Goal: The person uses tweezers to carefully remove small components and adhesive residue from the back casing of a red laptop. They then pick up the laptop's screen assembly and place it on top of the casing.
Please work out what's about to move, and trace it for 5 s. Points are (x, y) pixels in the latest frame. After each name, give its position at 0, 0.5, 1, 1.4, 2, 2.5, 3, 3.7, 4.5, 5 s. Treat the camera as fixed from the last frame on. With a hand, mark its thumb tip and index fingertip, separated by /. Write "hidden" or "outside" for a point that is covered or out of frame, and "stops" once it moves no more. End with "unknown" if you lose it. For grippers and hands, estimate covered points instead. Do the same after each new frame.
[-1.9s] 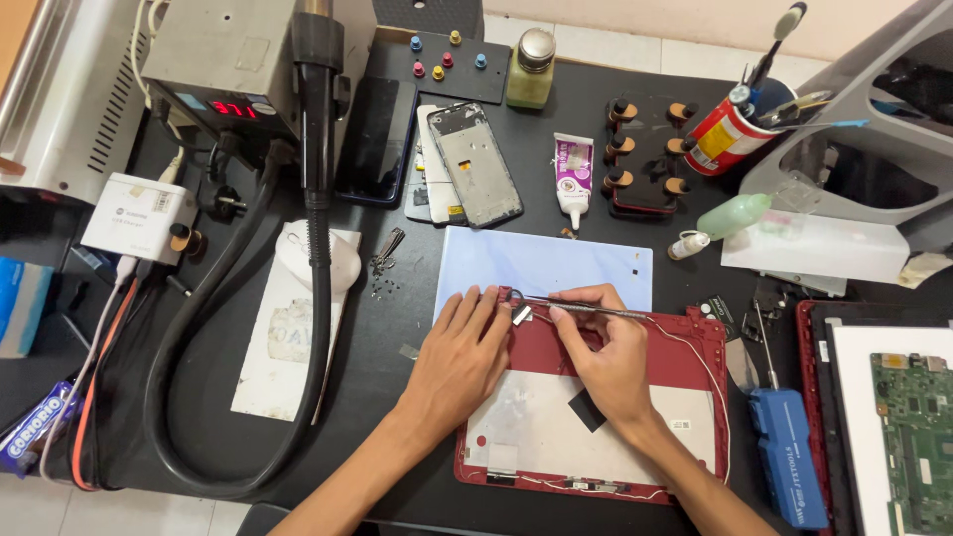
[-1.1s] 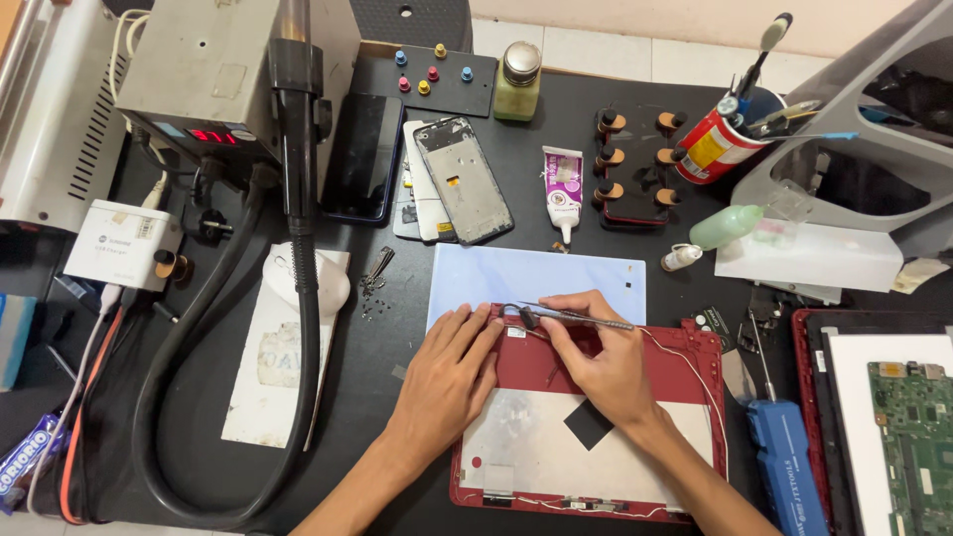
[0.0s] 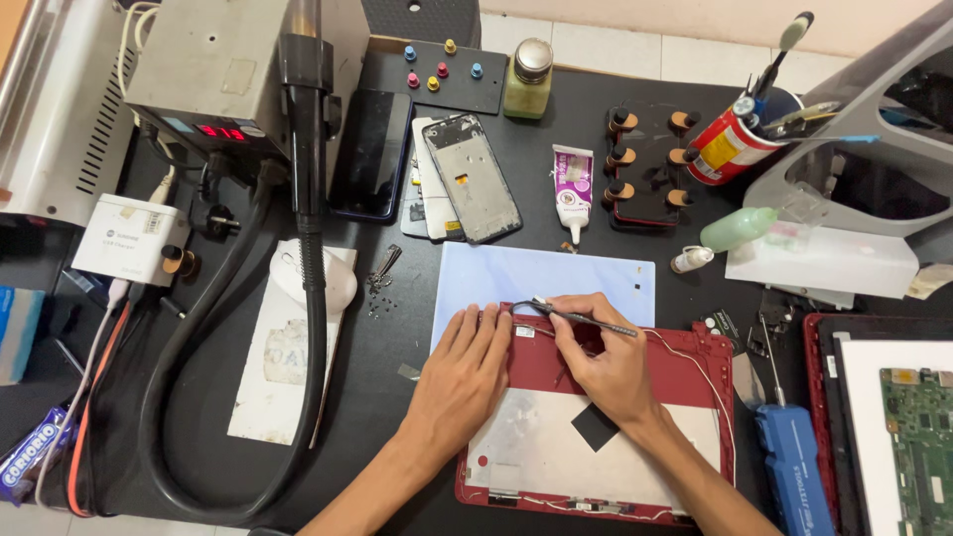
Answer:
metal tweezers: (587, 320) (588, 319) (633, 316) (598, 348) (600, 317) (608, 312) (637, 308) (547, 297) (553, 318) (551, 320)
left hand: (502, 364)/(503, 311) (504, 353)/(504, 309) (506, 353)/(502, 317) (515, 366)/(504, 325) (522, 368)/(504, 322) (525, 364)/(517, 310) (535, 345)/(517, 314) (539, 345)/(502, 302) (510, 372)/(504, 331) (513, 370)/(509, 330)
right hand: (556, 322)/(560, 307) (559, 320)/(562, 308) (600, 323)/(600, 303) (568, 351)/(569, 334) (572, 323)/(573, 315) (578, 318)/(578, 308) (615, 303)/(598, 310) (543, 314)/(544, 307) (552, 334)/(560, 323) (550, 335)/(558, 321)

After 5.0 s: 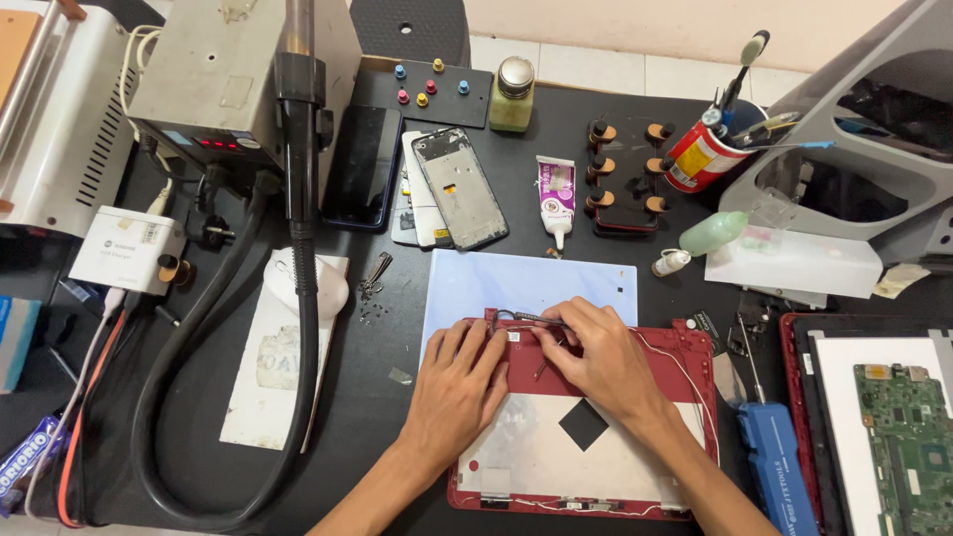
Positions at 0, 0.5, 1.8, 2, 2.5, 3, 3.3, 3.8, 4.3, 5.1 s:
red laptop back casing: (584, 417) (584, 418) (580, 420) (582, 420) (582, 425) (586, 415) (589, 417) (590, 419) (575, 424) (547, 417)
metal tweezers: (539, 323) (534, 325) (530, 338) (531, 338) (525, 337) (673, 294) (664, 354) (812, 431) (804, 454) (722, 408)
left hand: (503, 372)/(499, 333) (503, 376)/(501, 334) (504, 374)/(504, 335) (504, 375)/(502, 341) (505, 375)/(502, 340) (511, 370)/(506, 330) (545, 388)/(528, 348) (629, 375)/(623, 310) (634, 377)/(617, 319) (490, 360)/(441, 315)
right hand: (539, 338)/(546, 324) (531, 342)/(536, 325) (537, 355)/(539, 335) (538, 353)/(538, 334) (534, 351)/(540, 336) (663, 308)/(653, 289) (646, 362)/(654, 343) (787, 420)/(818, 419) (776, 442)/(807, 440) (693, 413)/(683, 402)

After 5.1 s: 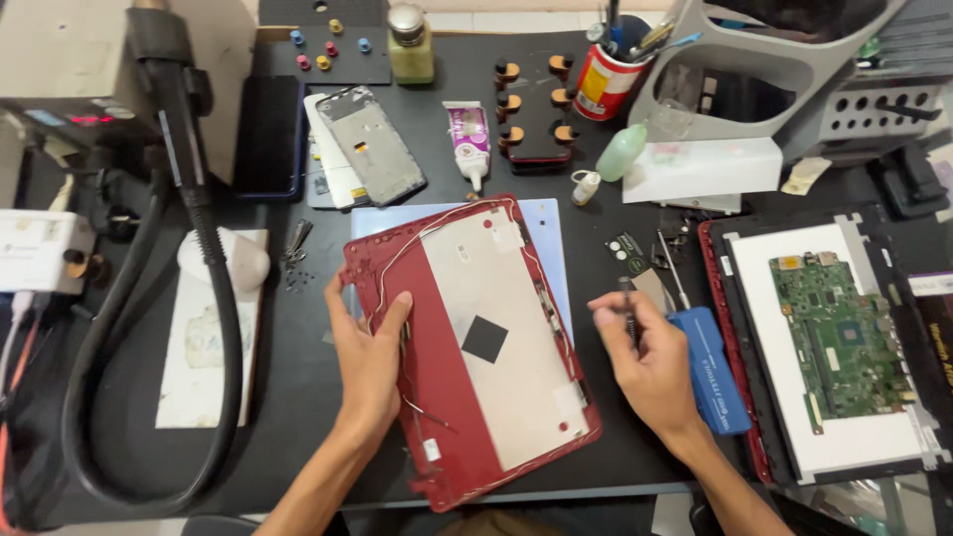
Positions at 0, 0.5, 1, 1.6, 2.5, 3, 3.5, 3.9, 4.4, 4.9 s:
red laptop back casing: (471, 347) (491, 372) (500, 374) (492, 381) (486, 356) (481, 346) (480, 345) (480, 346) stops
metal tweezers: (628, 310) (562, 274) (576, 280) (573, 290) (551, 221) (533, 262) (525, 264) stops
left hand: (404, 300)/(355, 266) (416, 347)/(367, 326) (381, 310)/(358, 317) (483, 267)/(471, 250) (465, 278)/(460, 272) (464, 262)/(455, 268) (464, 260)/(454, 267) (470, 279)/(466, 249) (464, 272)/(463, 254) (471, 265)/(464, 253)
right hand: (603, 319)/(596, 312) (535, 295)/(538, 274) (550, 305)/(557, 289) (545, 318)/(561, 299) (528, 231)/(528, 220) (515, 256)/(498, 229) (504, 265)/(489, 239) (502, 266)/(485, 236) (511, 259)/(494, 238) (505, 266)/(492, 240)

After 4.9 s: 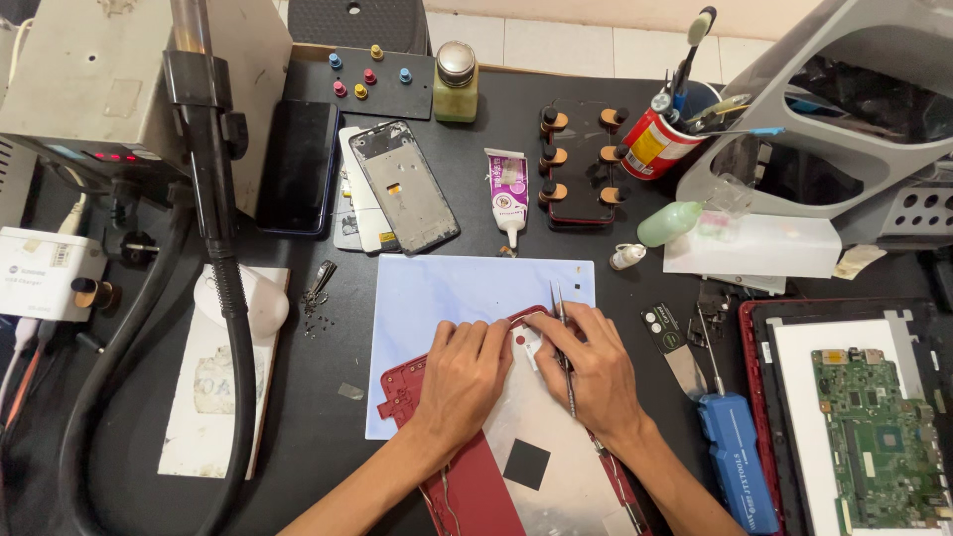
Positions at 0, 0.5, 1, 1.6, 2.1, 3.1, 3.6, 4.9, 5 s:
left hand: (508, 342)/(503, 329) (508, 342)/(503, 334) (512, 347)/(507, 337) (509, 336)/(500, 339) (504, 351)/(502, 346) (511, 344)/(504, 340) (501, 363)/(504, 340) stops
right hand: (545, 347)/(535, 319) (543, 347)/(534, 320) (544, 347)/(532, 321) (540, 352)/(528, 321) (543, 350)/(531, 319) (537, 355)/(522, 320) (534, 354)/(516, 322) stops

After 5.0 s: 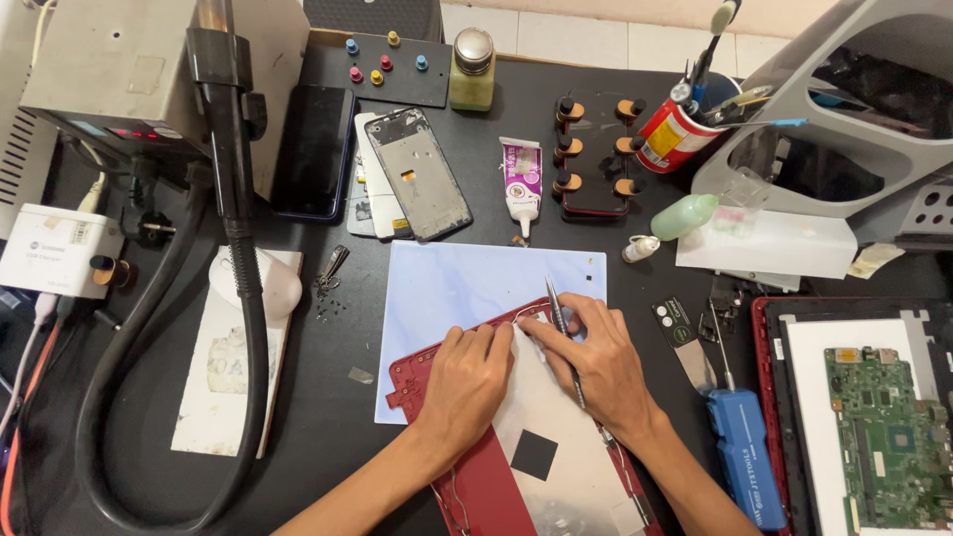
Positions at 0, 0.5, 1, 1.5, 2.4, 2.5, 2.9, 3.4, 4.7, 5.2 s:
left hand: (503, 352)/(505, 331) (508, 341)/(498, 346) (511, 339)/(499, 345) (510, 339)/(498, 346) (513, 334)/(500, 341) (513, 333)/(500, 340) (513, 332)/(500, 341) (511, 329)/(496, 336) (514, 337)/(505, 333) (510, 337)/(501, 336)

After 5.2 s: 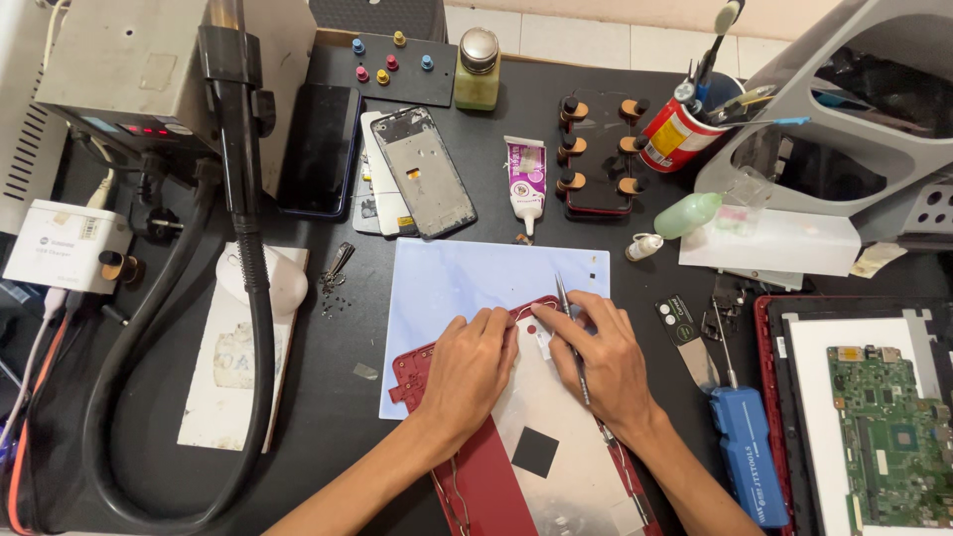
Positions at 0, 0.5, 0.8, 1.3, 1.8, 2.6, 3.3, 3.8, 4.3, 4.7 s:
metal tweezers: (573, 339) (568, 340) (567, 340) (565, 340) (560, 343) (557, 350) (554, 348) stops
left hand: (513, 336)/(504, 334) (514, 332)/(503, 331) (513, 328)/(500, 332) (504, 329)/(488, 332) (506, 326)/(490, 329) (494, 316)/(480, 318) (494, 334)/(484, 337) (496, 327)/(484, 333) (483, 333)/(476, 332) (478, 342)/(481, 330)
right hand: (555, 340)/(541, 311) (549, 345)/(534, 314) (548, 346)/(533, 315) (548, 345)/(532, 313) (541, 351)/(521, 319) (541, 346)/(530, 321) (540, 353)/(519, 316) (536, 356)/(512, 316) (532, 351)/(503, 322) (530, 349)/(499, 321)

